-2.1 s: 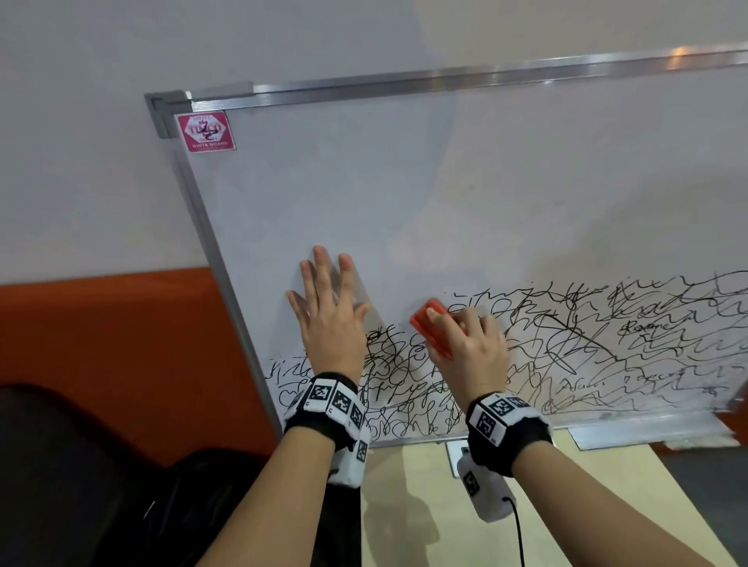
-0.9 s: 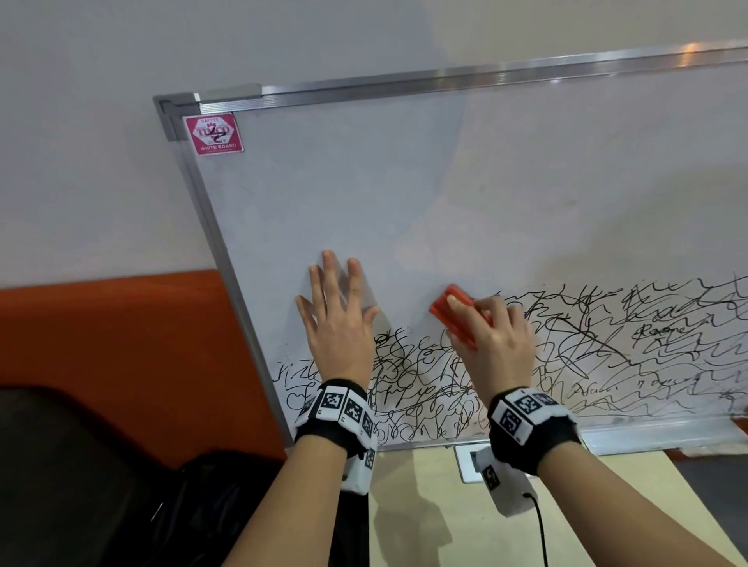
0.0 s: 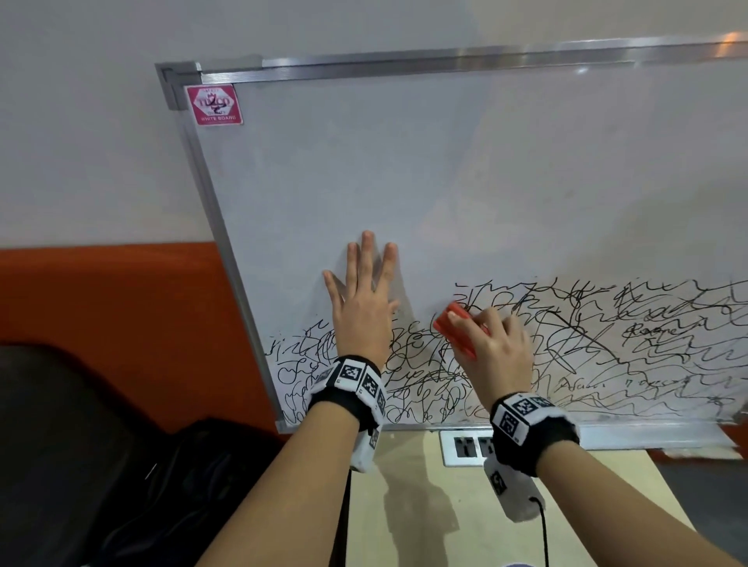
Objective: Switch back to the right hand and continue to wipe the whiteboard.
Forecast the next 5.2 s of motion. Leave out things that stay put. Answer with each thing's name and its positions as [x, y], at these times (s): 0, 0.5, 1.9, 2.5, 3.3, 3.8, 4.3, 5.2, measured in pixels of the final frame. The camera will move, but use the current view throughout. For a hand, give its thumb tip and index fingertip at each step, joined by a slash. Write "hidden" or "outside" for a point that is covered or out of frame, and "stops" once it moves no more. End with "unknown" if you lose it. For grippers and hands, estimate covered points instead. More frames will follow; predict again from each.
red whiteboard eraser: [463, 331] [471, 301] [480, 325] [488, 304] [492, 304] [502, 308] [517, 330] [522, 311]
left hand: [394, 304]/[381, 243] [393, 304]/[381, 245] [425, 323]/[419, 245] [432, 313]/[411, 247] [430, 312]/[415, 249] [442, 309]/[471, 250] [456, 305]/[468, 251] [461, 306]/[467, 253]
right hand: [455, 346]/[458, 319] [464, 320]/[469, 292] [474, 344]/[479, 316] [475, 327]/[486, 294] [484, 322]/[488, 295] [490, 330]/[503, 295] [505, 351]/[516, 316] [513, 331]/[521, 298]

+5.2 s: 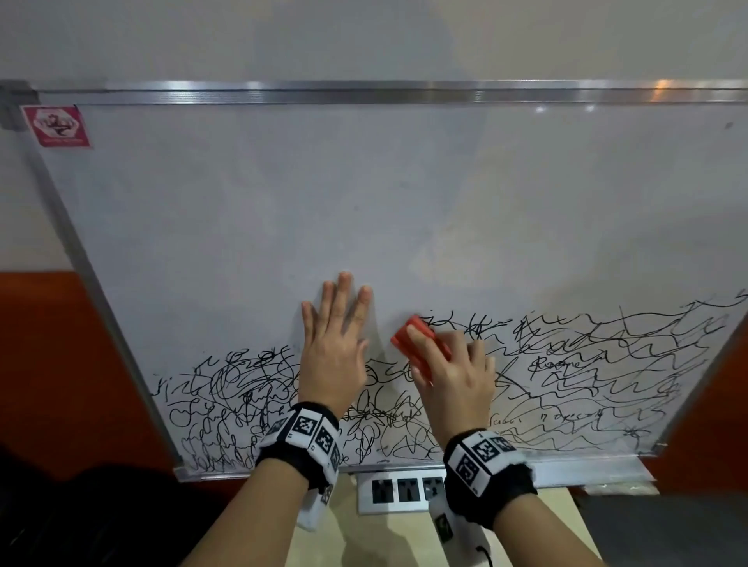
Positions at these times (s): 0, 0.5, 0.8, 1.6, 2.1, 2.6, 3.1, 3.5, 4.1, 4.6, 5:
red whiteboard eraser: [421, 346] [444, 327] [478, 338] [468, 346] [474, 353] [459, 351] [483, 331] [474, 348] [473, 367] [447, 333] [358, 329]
left hand: [362, 340]/[360, 285] [360, 343]/[357, 288] [362, 342]/[358, 288] [363, 342]/[358, 292] [363, 343]/[360, 294] [372, 355]/[358, 298] [440, 374]/[411, 300] [440, 377]/[408, 302] [438, 377]/[408, 305] [388, 365]/[375, 299] [334, 357]/[264, 294]
right hand: [414, 367]/[418, 332] [431, 346]/[445, 316] [477, 359]/[468, 330] [467, 358]/[455, 337] [470, 369]/[462, 344] [451, 370]/[453, 339] [471, 351]/[483, 319] [464, 370]/[471, 338] [469, 383]/[466, 357] [443, 347]/[432, 323] [354, 345]/[339, 321]

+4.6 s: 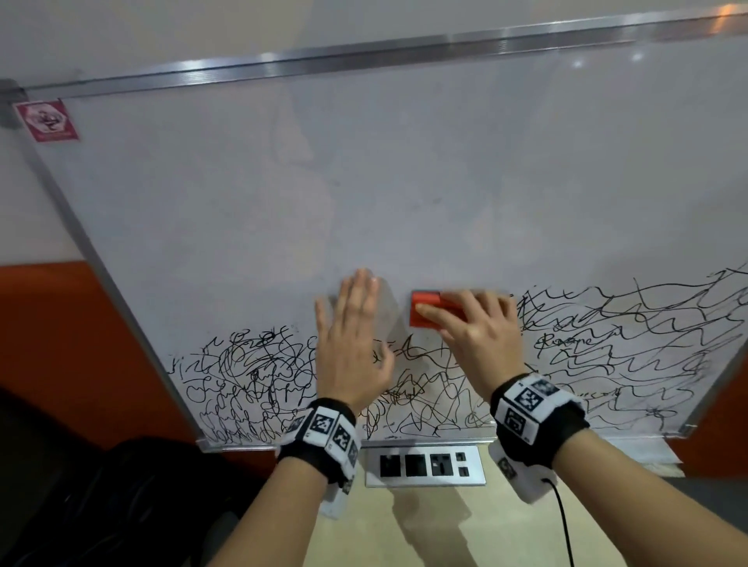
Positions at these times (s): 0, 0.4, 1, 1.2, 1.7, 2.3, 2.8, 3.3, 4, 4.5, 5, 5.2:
red whiteboard eraser: [443, 310] [352, 307] [288, 230] [309, 298] [413, 249] [494, 295] [500, 330] [501, 309] [521, 285] [537, 326] [546, 303] [557, 313]
left hand: [384, 343]/[367, 277] [329, 336]/[256, 275] [316, 335]/[234, 275] [322, 338]/[233, 272] [399, 318]/[320, 229] [442, 324]/[406, 230] [440, 325]/[406, 234] [443, 326]/[407, 235] [445, 322]/[410, 236] [457, 322]/[408, 243] stops
right hand: [440, 325]/[426, 300] [350, 324]/[332, 300] [292, 247]/[274, 218] [311, 323]/[290, 291] [408, 271]/[407, 233] [488, 318]/[492, 283] [479, 343]/[498, 316] [483, 324]/[501, 295] [505, 302]/[521, 271] [529, 341]/[531, 313] [541, 321]/[542, 293] [547, 330]/[552, 301]

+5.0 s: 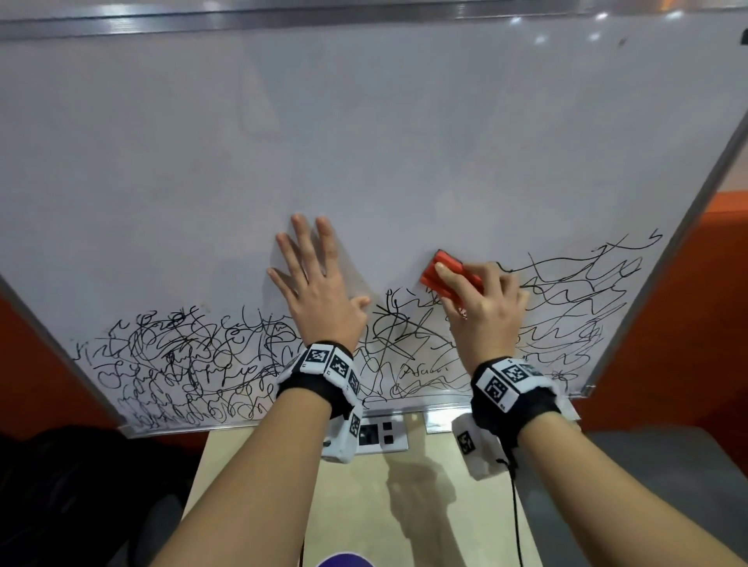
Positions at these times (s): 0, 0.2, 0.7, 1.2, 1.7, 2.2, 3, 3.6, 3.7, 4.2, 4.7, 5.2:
red whiteboard eraser: [451, 278] [462, 287] [463, 300] [477, 282] [497, 293] [515, 289] [544, 271] [557, 291] [553, 275] [588, 281] [591, 285] [612, 286]
left hand: [370, 300]/[312, 222] [369, 300]/[312, 222] [365, 301]/[313, 227] [366, 302]/[315, 229] [368, 303]/[317, 230] [447, 315]/[416, 226] [443, 325]/[410, 231] [463, 319]/[422, 230] [488, 316]/[461, 222] [500, 313]/[480, 214] stops
right hand: [448, 296]/[447, 269] [455, 304]/[456, 276] [441, 308]/[466, 284] [457, 293]/[481, 269] [478, 304]/[498, 276] [500, 303]/[519, 274] [532, 282]/[549, 257] [542, 301]/[558, 276] [539, 287]/[557, 261] [569, 294]/[587, 267] [574, 295]/[594, 270] [589, 293]/[614, 271]

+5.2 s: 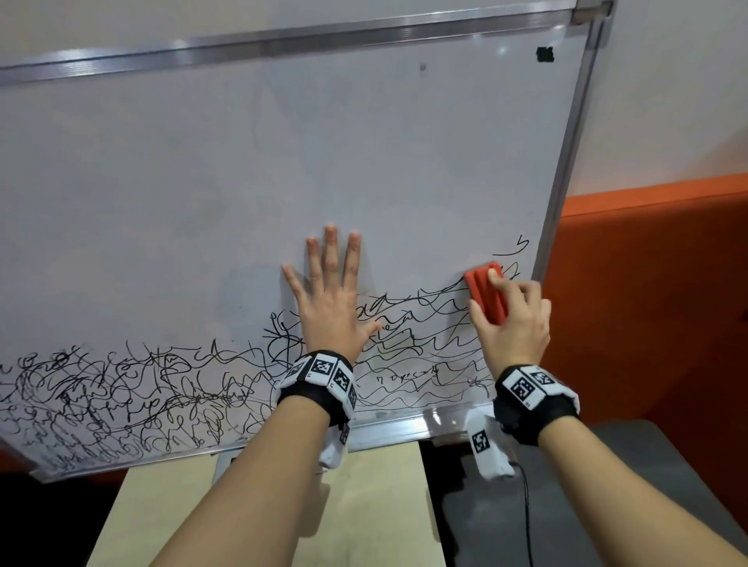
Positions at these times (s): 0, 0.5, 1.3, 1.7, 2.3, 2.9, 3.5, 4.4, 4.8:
red whiteboard eraser: [490, 293] [523, 256] [520, 279] [512, 296] [496, 292] [480, 300] [472, 297] [430, 297] [420, 301]
right hand: [470, 302]/[490, 278] [499, 257]/[529, 242] [498, 282]/[525, 267] [491, 297]/[516, 283] [477, 298]/[502, 279] [480, 321]/[475, 289] [472, 305]/[461, 288] [429, 311]/[415, 293] [417, 315]/[405, 294]

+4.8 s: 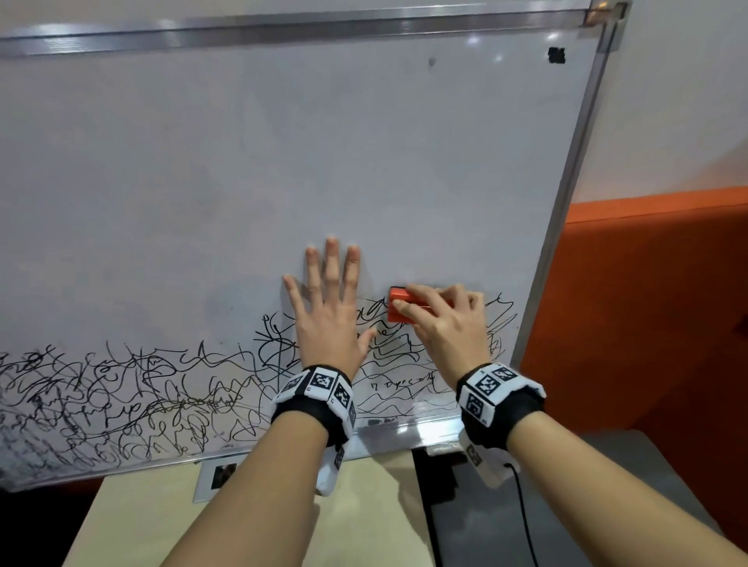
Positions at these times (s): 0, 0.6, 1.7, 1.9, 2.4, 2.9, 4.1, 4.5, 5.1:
red whiteboard eraser: [418, 306] [412, 298] [394, 318] [394, 302] [384, 324] [376, 304] [375, 327] [360, 324] [344, 334]
left hand: [385, 331]/[346, 249] [348, 348]/[343, 257] [340, 370]/[293, 272] [337, 368]/[290, 272] [335, 370]/[291, 274] [335, 366]/[289, 274] [336, 365]/[291, 278] [331, 360]/[291, 279] [316, 357]/[291, 279]
right hand: [415, 321]/[403, 299] [409, 313]/[400, 289] [392, 328]/[380, 310] [393, 310]/[382, 294] [382, 335]/[366, 316] [377, 313]/[362, 295] [378, 341]/[360, 322] [360, 332]/[342, 314] [340, 340]/[325, 328]

